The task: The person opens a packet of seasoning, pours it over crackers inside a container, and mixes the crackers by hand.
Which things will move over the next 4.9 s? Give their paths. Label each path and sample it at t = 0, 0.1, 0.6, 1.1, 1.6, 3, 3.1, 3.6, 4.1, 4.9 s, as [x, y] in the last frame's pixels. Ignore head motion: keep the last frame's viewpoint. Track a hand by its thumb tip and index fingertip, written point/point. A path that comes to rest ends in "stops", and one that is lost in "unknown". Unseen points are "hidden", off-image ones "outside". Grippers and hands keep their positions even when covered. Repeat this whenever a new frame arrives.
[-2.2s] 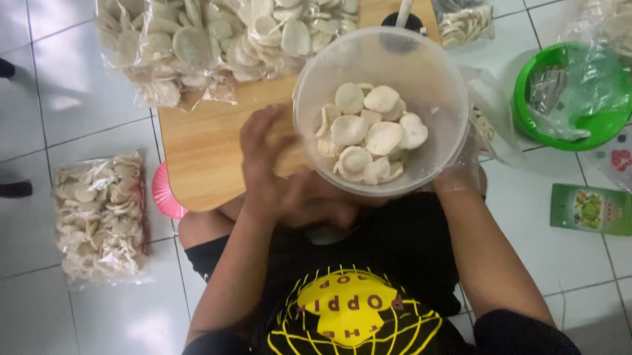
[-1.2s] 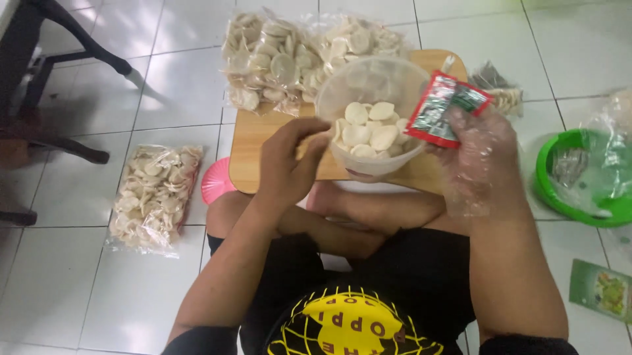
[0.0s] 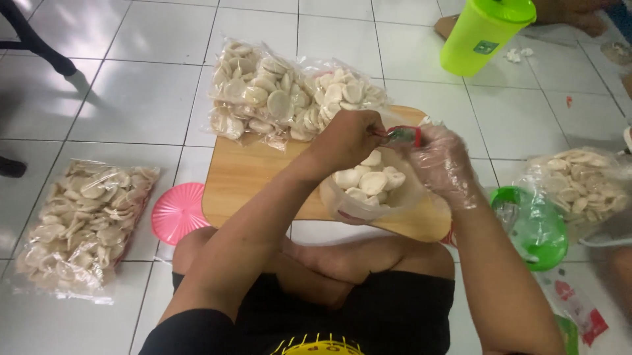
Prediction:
red and green seasoning packet: [403, 136] [399, 144] [388, 140] [386, 141] [388, 139] [365, 146] [366, 157] [378, 153] [356, 147] [351, 146]
left hand: [381, 141]/[381, 135] [376, 143]/[378, 141] [370, 146]/[369, 140] [369, 149]/[365, 145] [370, 145]/[367, 142] [349, 154]/[348, 149] [352, 153]/[350, 150] [364, 152]/[361, 152] [341, 159]/[335, 157] [336, 146]/[332, 149]
right hand: [395, 146]/[402, 148] [384, 147]/[385, 146] [387, 141]/[393, 144] [381, 141]/[392, 148] [389, 143]/[400, 149] [358, 166]/[368, 167] [369, 157]/[374, 159] [376, 157]/[383, 153] [361, 145]/[365, 146] [353, 140]/[358, 147]

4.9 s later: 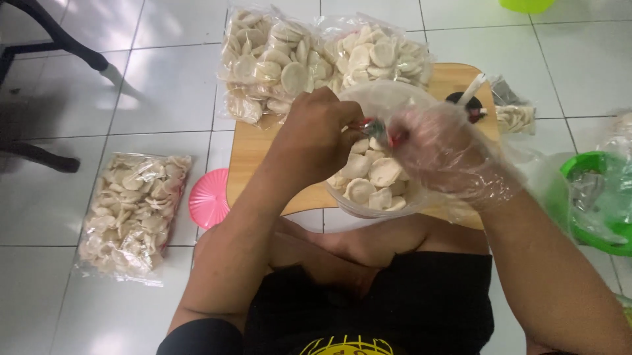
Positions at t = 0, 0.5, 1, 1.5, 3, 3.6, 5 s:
red and green seasoning packet: [377, 131] [432, 142] [383, 144] [379, 121] [402, 125] [404, 148] [370, 148]
left hand: [359, 132]/[354, 135] [410, 148]/[401, 151] [373, 156]/[368, 152] [366, 130]/[359, 125] [377, 133]/[384, 140] [386, 150]/[384, 158] [357, 157]/[357, 161]
right hand: [379, 125]/[386, 132] [438, 152]/[438, 152] [396, 152]/[395, 156] [389, 128]/[385, 129] [415, 143]/[412, 147] [416, 153]/[418, 155] [383, 158]/[377, 159]

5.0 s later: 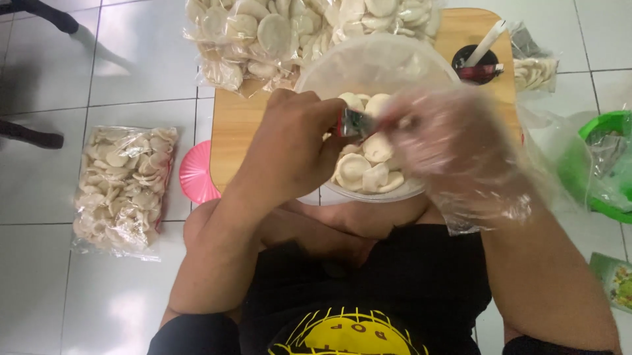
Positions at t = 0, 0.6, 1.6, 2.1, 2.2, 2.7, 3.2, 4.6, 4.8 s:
red and green seasoning packet: [355, 123] [341, 90] [372, 145] [364, 92] [349, 113] [390, 103] [352, 97] [389, 128] [369, 110]
left hand: [341, 135]/[340, 140] [329, 106]/[323, 109] [347, 143]/[347, 149] [348, 109]/[353, 107] [336, 122]/[341, 119] [368, 103]/[373, 107] [331, 114]/[342, 113] [373, 131]/[378, 137] [354, 120]/[342, 129]
right hand: [371, 136]/[364, 137] [357, 106]/[357, 110] [394, 136]/[382, 139] [393, 116]/[382, 123] [372, 126]/[364, 125] [397, 100]/[394, 100] [369, 117]/[359, 119] [403, 140]/[404, 131] [378, 108]/[380, 105]

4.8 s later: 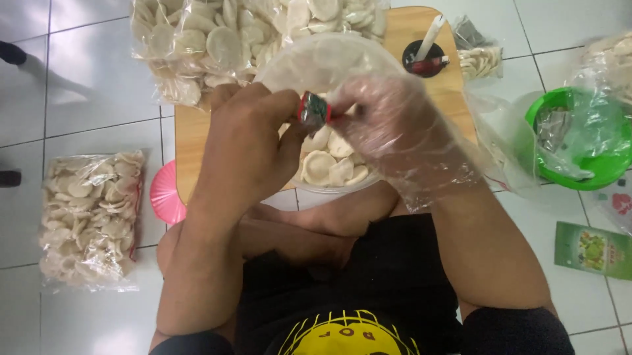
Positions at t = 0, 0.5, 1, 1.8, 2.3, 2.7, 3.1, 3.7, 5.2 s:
red and green seasoning packet: [314, 109] [354, 121] [332, 101] [319, 108] [313, 95] [351, 100] [300, 86] [315, 113] [337, 117]
left hand: [303, 121]/[292, 131] [333, 135]/[330, 139] [317, 117]/[330, 117] [303, 121]/[314, 118] [307, 118]/[304, 126] [336, 116]/[341, 116] [290, 108]/[282, 118] [305, 124]/[312, 122] [321, 120]/[328, 121]
right hand: [321, 107]/[323, 104] [371, 136]/[372, 131] [343, 122]/[341, 123] [333, 124]/[336, 127] [334, 96]/[336, 110] [358, 120]/[353, 122] [319, 92]/[319, 104] [325, 112]/[326, 114] [343, 122]/[349, 127]

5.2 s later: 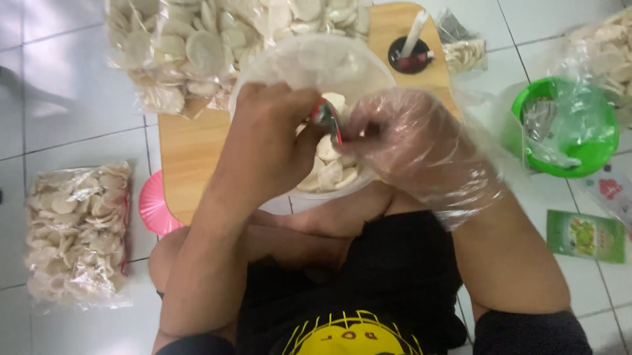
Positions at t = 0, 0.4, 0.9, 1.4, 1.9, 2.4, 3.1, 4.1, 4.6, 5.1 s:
red and green seasoning packet: [327, 120] [295, 93] [289, 131] [344, 97] [262, 96] [333, 136] [352, 109] [311, 98] [307, 136] [268, 103]
left hand: [310, 124]/[317, 125] [283, 113]/[269, 118] [276, 140]/[281, 141] [316, 117]/[322, 122] [254, 119]/[238, 127] [318, 136]/[316, 136] [328, 127]/[336, 130] [301, 113]/[291, 116] [291, 154]/[290, 154] [264, 115]/[256, 118]
right hand: [333, 126]/[339, 131] [313, 109]/[317, 104] [310, 125]/[305, 120] [348, 117]/[352, 125] [274, 91]/[277, 102] [340, 148]/[337, 158] [357, 126]/[363, 135] [329, 96]/[330, 106] [316, 154]/[314, 156] [287, 110]/[290, 112]

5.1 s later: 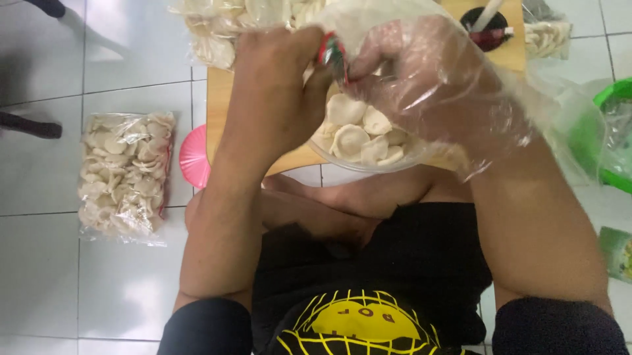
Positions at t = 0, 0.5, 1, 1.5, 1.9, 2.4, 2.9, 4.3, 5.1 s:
red and green seasoning packet: [334, 56] [416, 53] [322, 80] [355, 40] [351, 91] [342, 58] [419, 80] [372, 90] [398, 46]
left hand: [326, 70]/[318, 72] [383, 74]/[389, 76] [319, 97]/[327, 101] [340, 54]/[319, 51] [336, 113]/[338, 112] [338, 53]/[324, 67] [383, 95]/[389, 97] [352, 115]/[360, 113] [369, 75]/[371, 75]
right hand: [354, 65]/[356, 68] [425, 56]/[434, 62] [349, 93]/[338, 99] [377, 64]/[370, 64] [376, 120]/[381, 118] [382, 69]/[374, 57] [432, 76]/[438, 79] [404, 112]/[397, 121] [399, 69]/[406, 77]

